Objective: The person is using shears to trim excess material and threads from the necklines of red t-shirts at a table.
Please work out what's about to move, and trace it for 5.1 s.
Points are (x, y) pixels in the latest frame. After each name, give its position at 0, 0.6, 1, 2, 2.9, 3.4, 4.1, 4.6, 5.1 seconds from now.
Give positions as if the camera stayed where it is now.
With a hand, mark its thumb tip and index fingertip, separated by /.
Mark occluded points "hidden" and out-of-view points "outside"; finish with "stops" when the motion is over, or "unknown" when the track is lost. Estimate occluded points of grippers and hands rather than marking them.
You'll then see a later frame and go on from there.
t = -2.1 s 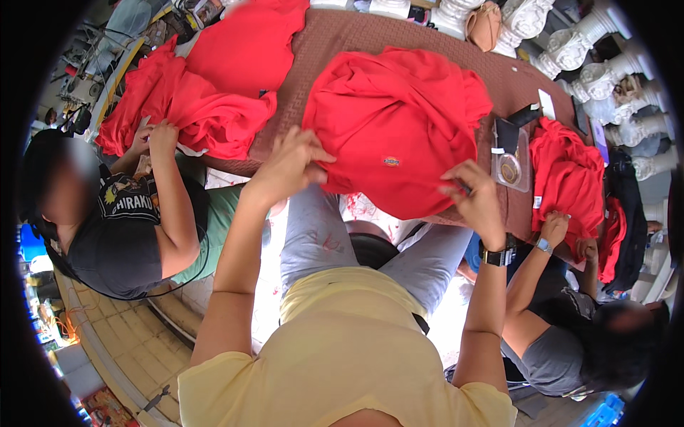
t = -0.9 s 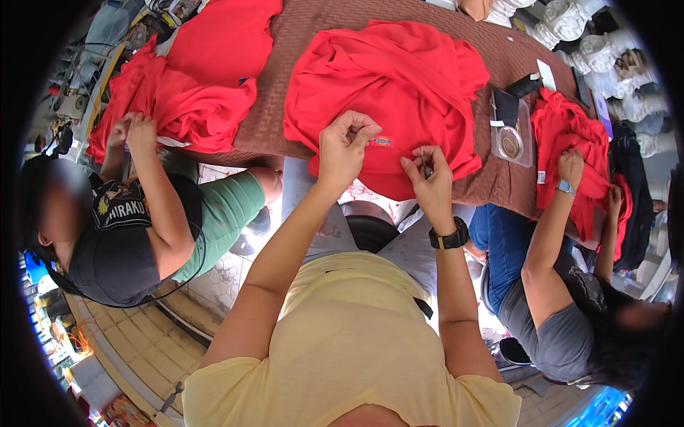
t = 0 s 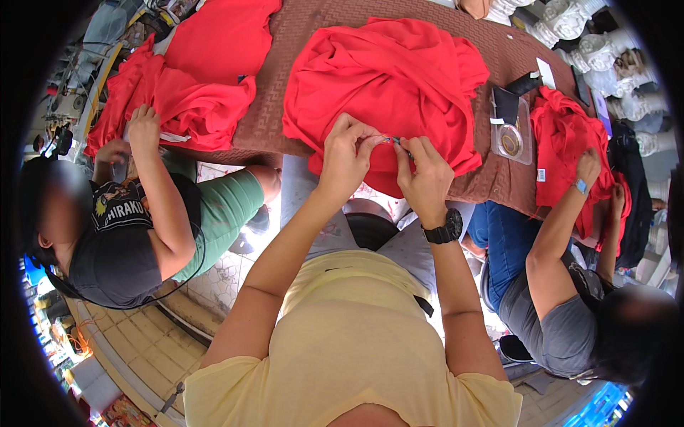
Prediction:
small black thread shears: (404, 147) (403, 148) (432, 152) (405, 157) (399, 150) (388, 150) (419, 150) (437, 175) (439, 173)
left hand: (380, 138)/(378, 134) (383, 142)/(382, 139) (365, 180)/(366, 174) (384, 151)/(384, 149) (361, 130)/(358, 127) (361, 135)/(362, 134) (363, 202)/(368, 194) (344, 167)/(342, 153) (365, 189)/(365, 186)
right hand: (402, 148)/(408, 148) (401, 147)/(405, 148) (418, 140)/(425, 140) (402, 155)/(405, 155) (390, 149)/(399, 142) (382, 146)/(389, 144) (399, 139)/(411, 136) (432, 177)/(435, 160) (430, 174)/(432, 163)

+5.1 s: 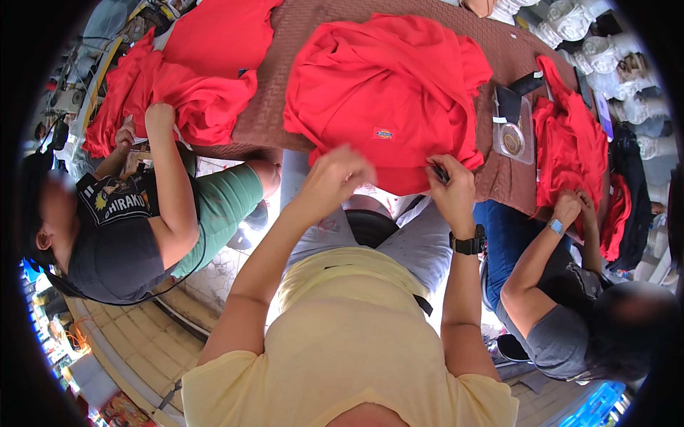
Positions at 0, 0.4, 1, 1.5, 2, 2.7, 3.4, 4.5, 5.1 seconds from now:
small black thread shears: (439, 171) (437, 172) (428, 160) (415, 156) (390, 143) (383, 139) (379, 134) (451, 110) (419, 132)
left hand: (364, 186)/(365, 182) (360, 171)/(353, 153) (373, 142)/(360, 142) (361, 138)/(356, 135) (362, 133)/(359, 133) (361, 130)/(362, 132) (364, 131)/(364, 135) (320, 92)/(315, 82) (382, 132)/(380, 126)
right hand: (430, 171)/(433, 160) (430, 173)/(432, 161) (416, 157)/(420, 148) (400, 155)/(417, 135) (384, 147)/(391, 138) (380, 139)/(386, 140) (377, 138)/(384, 138) (432, 101)/(438, 94) (407, 128)/(405, 117)

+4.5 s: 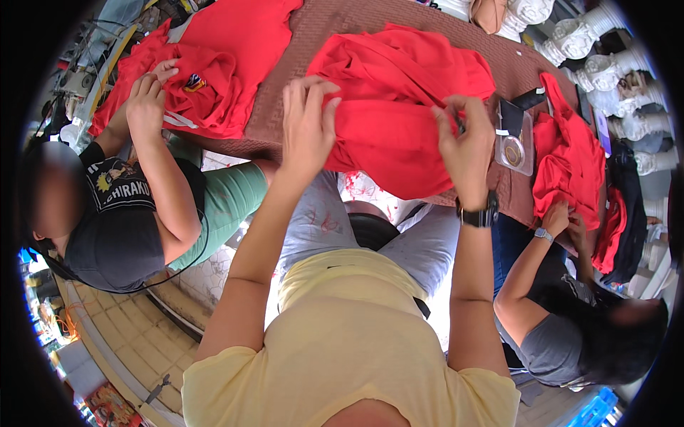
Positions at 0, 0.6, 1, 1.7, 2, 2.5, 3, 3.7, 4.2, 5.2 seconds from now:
small black thread shears: (457, 121) (425, 140) (426, 143) (421, 143) (422, 145) (405, 148) (419, 142) (403, 142) (400, 139) (432, 157)
left hand: (335, 95)/(332, 85) (390, 138)/(389, 132) (390, 145)/(384, 136) (383, 135)/(380, 128) (379, 135)/(378, 133) (377, 136)/(376, 135) (385, 140)/(379, 135) (376, 126)/(371, 126) (375, 126)/(371, 127) (360, 171)/(357, 170)
right hand: (440, 111)/(446, 105) (414, 136)/(412, 125) (412, 140)/(412, 129) (408, 143)/(416, 124) (409, 142)/(412, 137) (402, 148)/(406, 146) (409, 133)/(412, 129) (401, 142)/(405, 141) (397, 140)/(402, 138) (419, 151)/(423, 143)

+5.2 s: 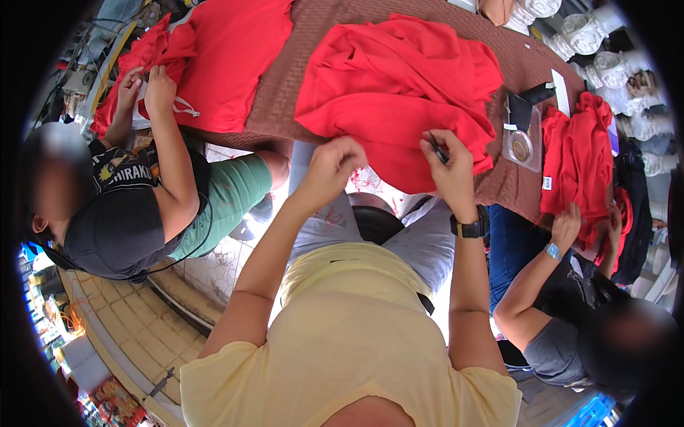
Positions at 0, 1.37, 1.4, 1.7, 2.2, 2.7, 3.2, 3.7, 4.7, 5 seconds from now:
small black thread shears: (438, 151) (450, 119) (450, 119) (450, 119) (494, 114) (508, 112) (501, 125) (463, 89) (397, 57) (375, 16)
red t-shirt: (398, 101) (399, 101) (398, 101) (397, 101) (403, 106) (404, 103) (396, 104) (394, 105) (388, 114) (375, 109)
left hand: (364, 164)/(362, 163) (359, 135)/(361, 138) (365, 146)/(367, 149) (362, 168)/(356, 160) (328, 73)/(322, 73) (311, 54)/(308, 56) (299, 93)/(302, 96) (310, 87)/(291, 72) (283, 70)/(286, 60) (271, 57)/(265, 45)
right hand: (424, 144)/(429, 136) (433, 119)/(443, 101) (434, 119)/(444, 102) (433, 118)/(443, 104) (469, 96)/(481, 100) (487, 89)/(492, 91) (478, 113)/(485, 114) (447, 78)/(453, 76) (374, 59)/(369, 45) (341, 16)/(344, 15)

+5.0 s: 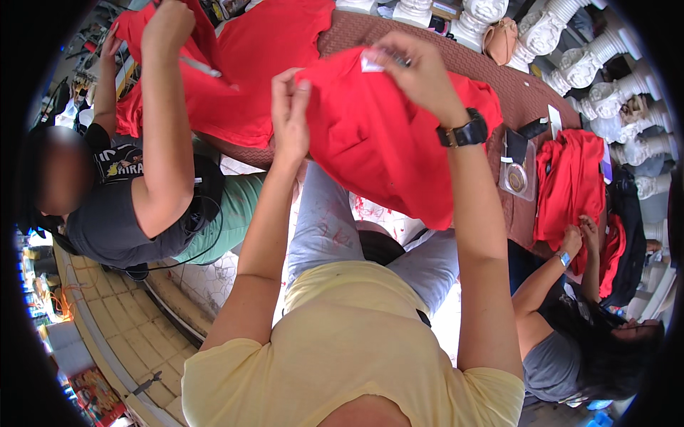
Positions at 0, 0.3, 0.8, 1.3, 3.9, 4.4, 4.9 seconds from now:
small black thread shears: (397, 58) (508, 20) (629, 213) (499, 136) hidden (512, 72) (608, 59)
red t-shirt: (390, 139) (435, 114) (514, 91) (430, 138) (369, 88) (360, 126) (430, 85)
left hand: (304, 83)/(300, 72) (375, 135)/(365, 113) (290, 15)/(297, 19) (433, 215)/(443, 186) (217, 158)/(213, 146) (270, 100)/(267, 87) (251, 44)/(277, 28)
right hand: (370, 56)/(371, 54) outside (625, 181)/(621, 179) (485, 127)/(495, 131) unknown

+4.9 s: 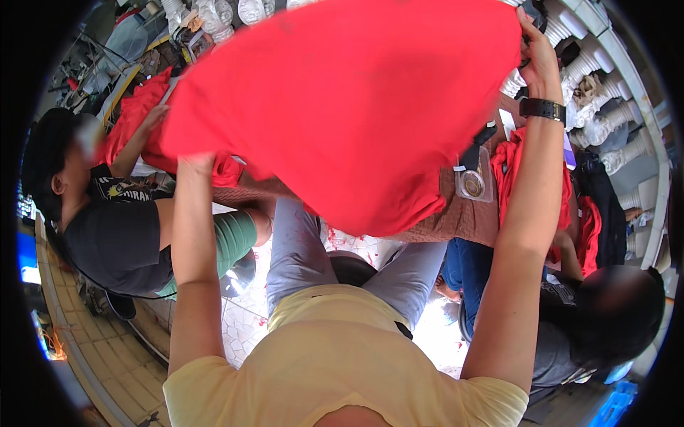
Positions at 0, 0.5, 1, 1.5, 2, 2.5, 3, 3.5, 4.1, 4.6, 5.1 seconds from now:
small black thread shears: (527, 37) (550, 10) (584, 25) (480, 37) (366, 113) (386, 116) (370, 131) (380, 106) (405, 65) (521, 18) (450, 103)
red t-shirt: (353, 107) (351, 38) (364, 53) (351, 94) (335, 109) (335, 106) (335, 109) (334, 106) (339, 115) (382, 51) (352, 78)
left hand: (188, 92)/(210, 74) outside outside (262, 33)/(258, 28) (291, 145)/(287, 146) (287, 197)/(278, 195) (285, 149)/(286, 156) (288, 149)/(277, 148) (286, 57)/(259, 57) outside (274, 79)/(262, 77)
right hand: (519, 11)/(520, 18) (527, 1)/outside (553, 1)/outside (457, 29)/(458, 21) (350, 120)/(353, 117) (371, 126)/(374, 125) (353, 134)/(361, 135) (365, 108)/(375, 108) (395, 62)/(402, 62) (506, 7)/(506, 7) (435, 105)/(445, 98)

